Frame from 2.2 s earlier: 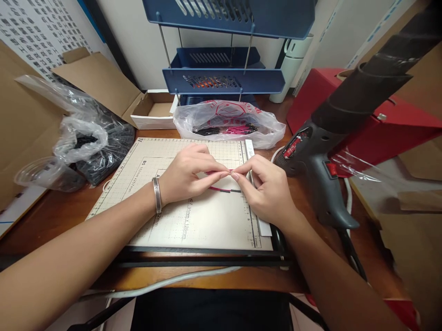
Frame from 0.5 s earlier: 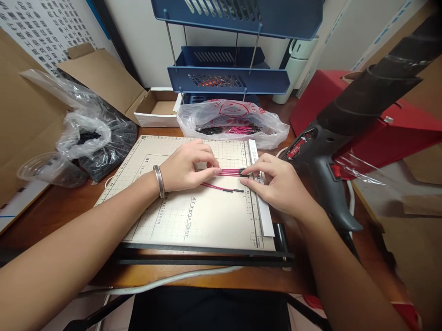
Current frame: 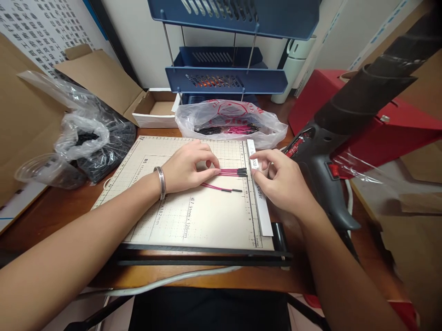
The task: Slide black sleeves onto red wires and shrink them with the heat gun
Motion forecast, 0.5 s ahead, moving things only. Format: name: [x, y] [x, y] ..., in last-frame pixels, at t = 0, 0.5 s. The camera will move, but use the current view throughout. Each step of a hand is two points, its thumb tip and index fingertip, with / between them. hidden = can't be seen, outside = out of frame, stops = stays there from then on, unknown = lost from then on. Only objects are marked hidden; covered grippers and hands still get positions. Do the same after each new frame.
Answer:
right hand: [254, 171]/[250, 159] [242, 169]/[250, 149]

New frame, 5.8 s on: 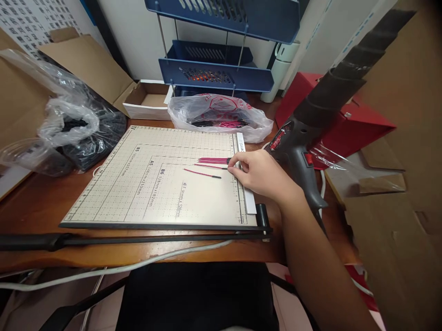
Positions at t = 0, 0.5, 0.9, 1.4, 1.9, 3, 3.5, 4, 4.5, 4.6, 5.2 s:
red wire with black sleeve: [212, 166] [211, 168] [223, 156] [221, 157] [217, 155] [217, 152] [214, 149] [212, 149] [215, 149] [220, 149] [220, 151]
right hand: [233, 169]/[229, 171] [230, 168]/[227, 171] [236, 157]/[234, 158] [230, 160]/[227, 157] [231, 151]/[224, 152] unknown

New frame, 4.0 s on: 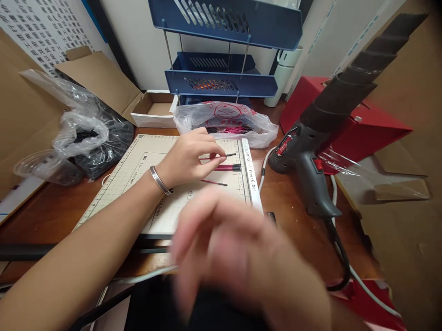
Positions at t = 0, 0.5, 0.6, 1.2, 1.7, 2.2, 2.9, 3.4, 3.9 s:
red wire with black sleeve: [218, 156] [222, 156] [226, 157] [227, 158] [229, 159] [231, 158] stops
left hand: [224, 156]/[223, 162] [225, 157]/[226, 162] [226, 158]/[227, 161] [228, 160]/[229, 162] [226, 159]/[231, 161] [227, 160]/[231, 162] [223, 158]/[233, 160] [225, 159]/[230, 158] [223, 156]/[226, 159]
right hand: [200, 180]/[205, 197] [237, 157]/[231, 157] [236, 160]/[229, 159] [230, 157]/[229, 160] [232, 157]/[231, 162] [234, 156]/[235, 163] [235, 154]/[239, 160] [237, 155]/[243, 160] [241, 154]/[246, 159]

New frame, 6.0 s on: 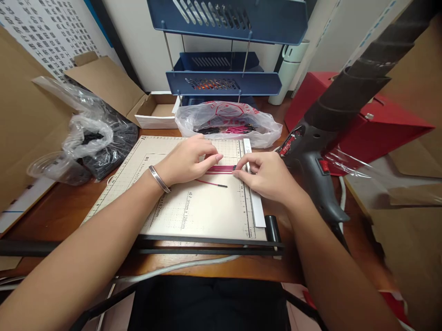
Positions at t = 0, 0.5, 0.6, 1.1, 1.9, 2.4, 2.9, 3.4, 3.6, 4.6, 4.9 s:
red wire with black sleeve: [211, 184] [219, 167] [220, 164] [228, 160] [229, 154] [230, 154] [230, 155] [222, 179] [223, 181] hidden hidden
left hand: [221, 158]/[213, 167] [223, 156]/[218, 165] [226, 161]/[221, 166] [226, 160]/[229, 163] [222, 157]/[224, 159] [222, 154]/[225, 157] [223, 156]/[222, 160] [220, 155]/[217, 160] [222, 161]/[218, 165] [223, 166]/[221, 165] [223, 169]/[220, 170]
right hand: [235, 175]/[233, 176] [233, 174]/[232, 178] [236, 167]/[235, 171] [236, 161]/[232, 160] [242, 158]/[239, 159] [242, 157]/[240, 159] [242, 159]/[239, 159] [239, 178]/[236, 180] [239, 179]/[236, 180] [244, 165]/[240, 166] [242, 169]/[240, 171]

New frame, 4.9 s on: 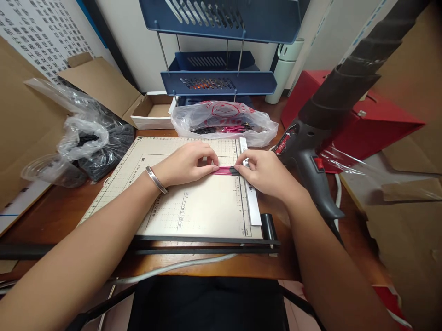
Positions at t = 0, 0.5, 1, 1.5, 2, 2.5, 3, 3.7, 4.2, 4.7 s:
red wire with black sleeve: hidden hidden [226, 171] [228, 159] [227, 160] [229, 159] [230, 160] [229, 158] stops
left hand: [218, 167]/[217, 168] [217, 172]/[216, 175] [218, 169]/[216, 172] [224, 160]/[224, 160] [223, 160]/[224, 162] [224, 160]/[225, 162] [225, 160]/[226, 161] stops
right hand: [238, 167]/[236, 168] [241, 172]/[236, 175] [238, 170]/[235, 171] [233, 159]/[233, 161] [239, 151]/[245, 132] [236, 159]/[237, 137] [236, 159]/[236, 138] [235, 160]/[234, 139] [232, 159]/[233, 139] [231, 159]/[235, 139]

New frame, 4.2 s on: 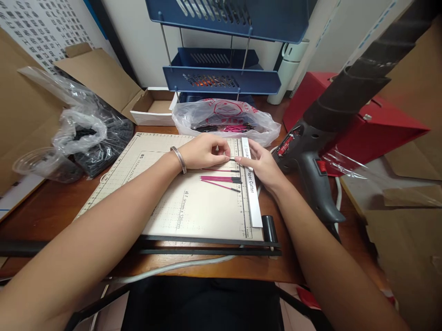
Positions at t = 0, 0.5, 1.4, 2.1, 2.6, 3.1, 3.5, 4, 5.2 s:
right hand: [233, 158]/[235, 138] [233, 159]/[237, 138] [239, 160]/[238, 139] [238, 160]/[238, 138] [238, 160]/[237, 139] [239, 160]/[236, 139] [240, 158]/[236, 140] [239, 158]/[235, 140] [244, 155]/[236, 140]

